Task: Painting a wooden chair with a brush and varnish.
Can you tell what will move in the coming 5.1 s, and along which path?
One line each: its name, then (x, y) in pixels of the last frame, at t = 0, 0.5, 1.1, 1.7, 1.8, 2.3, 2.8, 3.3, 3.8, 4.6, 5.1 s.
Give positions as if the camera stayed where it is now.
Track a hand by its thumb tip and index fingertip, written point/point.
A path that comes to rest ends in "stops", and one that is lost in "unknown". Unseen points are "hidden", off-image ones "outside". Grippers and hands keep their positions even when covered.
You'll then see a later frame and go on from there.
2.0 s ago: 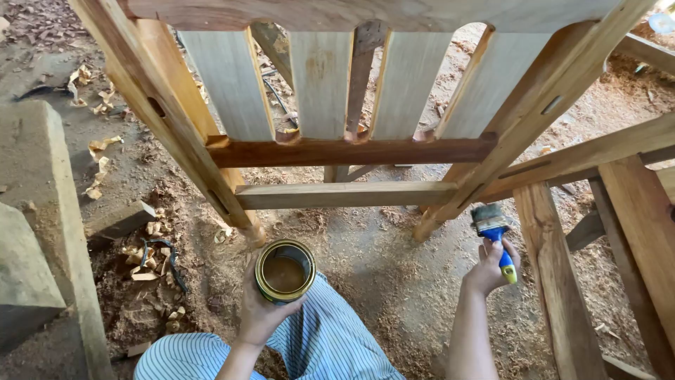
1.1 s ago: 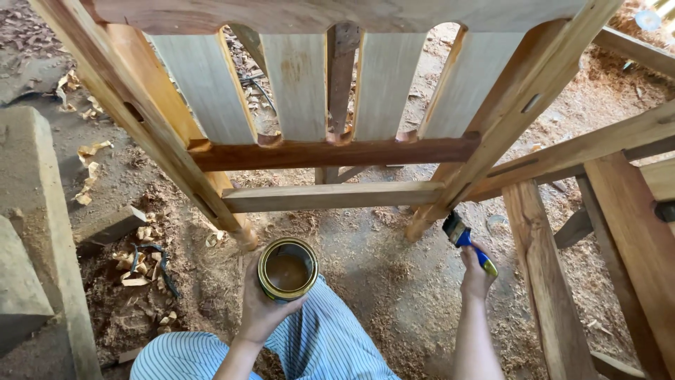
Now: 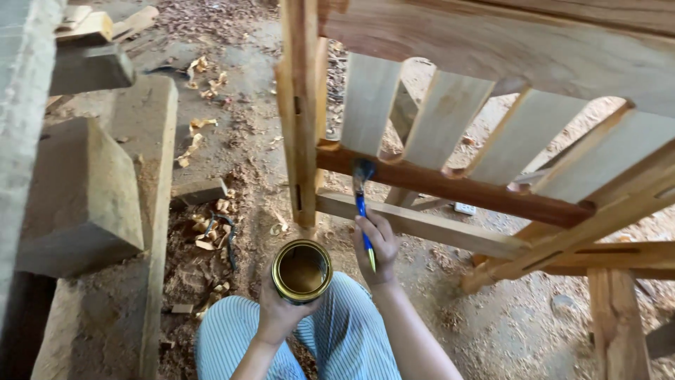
open varnish can with gold rim: (302, 271) (271, 258) (272, 222) (284, 218) (292, 214) (317, 216) (318, 219) (314, 223) (309, 224) stops
paintbrush with blue and yellow handle: (362, 209) (400, 202) (418, 182) (426, 208) (450, 202) (469, 213) (529, 222) (524, 215) (542, 224) (590, 232) (415, 209)
left hand: (322, 297)/(278, 255) (294, 285)/(257, 242) (285, 251)/(264, 203) (298, 247)/(276, 195) (305, 246)/(282, 191) (329, 248)/(307, 192) (333, 250)/(308, 193) (331, 256)/(303, 199) (323, 256)/(295, 203) stops
right hand: (360, 225)/(361, 217) (404, 217)/(408, 212) (429, 193)/(433, 189) (419, 217)/(425, 207) (448, 216)/(451, 208) (463, 221)/(468, 212) (520, 231)/(526, 228) (521, 230)/(527, 220) (533, 246)/(537, 233) (578, 235)/(585, 229) (409, 229)/(412, 223)

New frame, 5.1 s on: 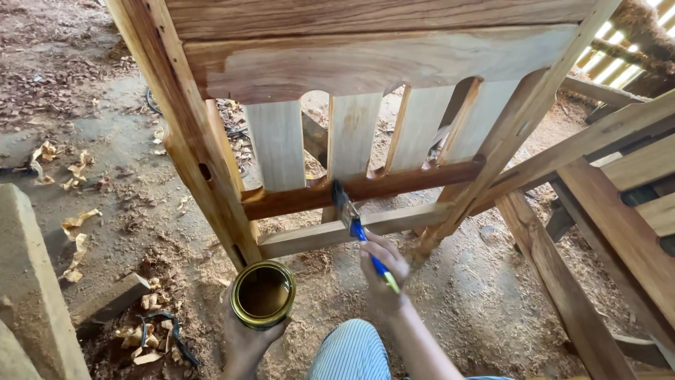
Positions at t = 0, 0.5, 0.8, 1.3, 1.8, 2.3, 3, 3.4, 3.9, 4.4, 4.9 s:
open varnish can with gold rim: (263, 294) (269, 296) (269, 298) (261, 303) (254, 312) (244, 316) (228, 321) (240, 315) (244, 316) (243, 320) (232, 325)
paintbrush with blue and yellow handle: (360, 232) (457, 167) (456, 169) (455, 205) (379, 234) (401, 224) (482, 214) (392, 234) (470, 222) (483, 216) (515, 211)
left hand: (293, 316)/(244, 278) (298, 320)/(253, 279) (295, 322)/(243, 282) (289, 325)/(243, 287) (283, 333)/(233, 294) (277, 340)/(214, 307) (259, 342)/(195, 313) (270, 336)/(216, 304) (274, 339)/(216, 306) (273, 339)/(232, 302) (266, 345)/(217, 311)
right hand: (362, 253)/(363, 246) (458, 181)/(456, 169) (453, 172)/(451, 164) (462, 213)/(465, 208) (380, 250)/(380, 247) (396, 231)/(395, 231) (478, 220)/(482, 218) (391, 245)/(393, 239) (471, 228)/(474, 223) (474, 225)/(473, 220) (508, 215)/(510, 209)

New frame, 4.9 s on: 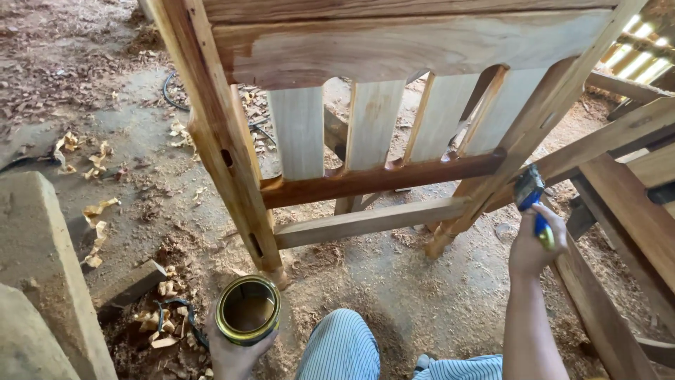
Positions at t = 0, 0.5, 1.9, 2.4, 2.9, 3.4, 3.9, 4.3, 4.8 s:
open varnish can with gold rim: (248, 309) (259, 294) (243, 275) (219, 272) (216, 278) (220, 282) (222, 288) (226, 286) (231, 287)
paintbrush with blue and yellow handle: (534, 205) (374, 234) (234, 295) (263, 257) (303, 164) (308, 213) (299, 165) (298, 169) (261, 154)
left hand: (280, 329)/(233, 295) (289, 317)/(231, 273) (274, 297)/(214, 264) (256, 298)/(177, 265) (254, 297)/(178, 266) (254, 300)/(186, 273) (256, 305)/(202, 273) (260, 308)/(198, 274) (268, 306)/(213, 276)
right hand: (527, 208)/(529, 202) (389, 231)/(388, 221) (239, 297)/(243, 295) (282, 283)/(264, 277) (305, 195)/(298, 186) (316, 237)/(309, 232) (310, 183)/(301, 178) (305, 196)/(297, 191) (248, 159)/(264, 154)

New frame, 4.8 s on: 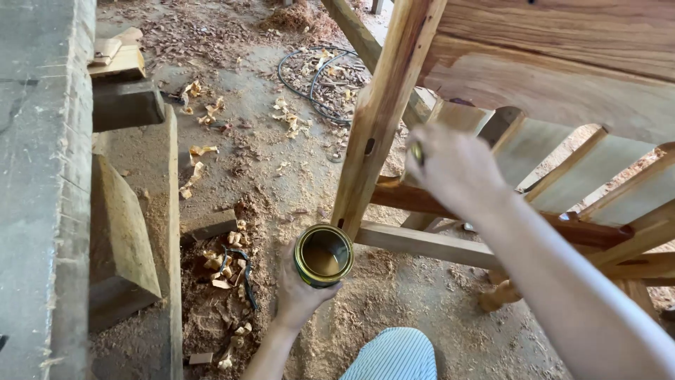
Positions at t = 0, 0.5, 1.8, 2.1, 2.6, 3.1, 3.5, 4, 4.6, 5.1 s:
open varnish can with gold rim: (323, 255) (319, 260) (320, 267) (320, 269) (317, 271) (320, 270) (321, 267) (324, 260) (335, 266) (348, 268)
paintbrush with blue and yellow handle: (418, 151) (393, 158) (433, 145) (420, 144) (439, 147) (575, 139) (478, 123) (628, 130) (437, 121) outside
left hand: (346, 286)/(313, 239) (342, 288)/(300, 241) (346, 295)/(306, 248) (345, 297)/(305, 250) (341, 299)/(293, 252) (345, 298)/(295, 251) (344, 298)/(292, 247) (347, 289)/(298, 239) (359, 300)/(315, 246) (373, 301)/(344, 245)
right hand: (407, 152)/(417, 152) (381, 176)/(380, 172) (419, 196)/(413, 184) (404, 197)/(404, 186) (433, 184)/(425, 180) (580, 152)/(583, 157) (443, 137)/(444, 133) (627, 146)/(628, 149) (414, 146)/(418, 143) outside

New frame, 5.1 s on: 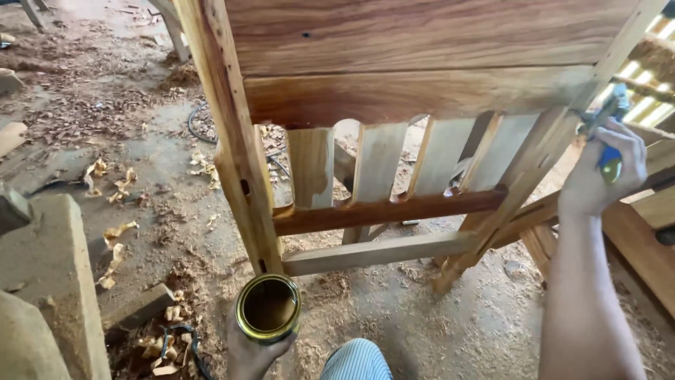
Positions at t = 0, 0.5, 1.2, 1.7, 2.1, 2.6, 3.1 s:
open varnish can with gold rim: (268, 308) (305, 281) (322, 279) (317, 277) (305, 272) (289, 270) (261, 284)
paintbrush with blue and yellow handle: (609, 137) (405, 215) (339, 273) (356, 245) (372, 249) (476, 139) (601, 121)
left hand: (300, 332)/(260, 286) (326, 308)/(279, 257) (340, 307)/(296, 261) (334, 309)/(289, 261) (328, 299)/(276, 256) (319, 295)/(266, 252) (298, 304)/(252, 264)
right hand: (600, 143)/(596, 137) (401, 224)/(403, 215) (331, 283)/(324, 274) (348, 242)/(346, 238) (378, 236)/(378, 232) (489, 159)/(503, 155) (589, 126)/(606, 128)

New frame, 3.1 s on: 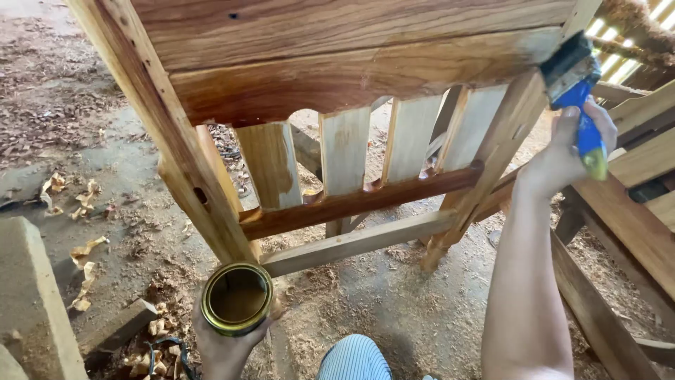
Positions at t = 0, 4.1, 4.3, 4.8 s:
open varnish can with gold rim: (237, 299) (267, 317) (269, 323) (279, 314)
paintbrush with blue and yellow handle: (577, 103) (489, 169) (464, 197) (472, 181)
left hand: (278, 316)/(227, 278) (295, 340)/(264, 292) (295, 346)/(262, 297) (302, 341)/(258, 291)
right hand: (565, 109)/(582, 110) (483, 180)/(482, 178) (459, 205)/(460, 198) (468, 185)/(470, 178)

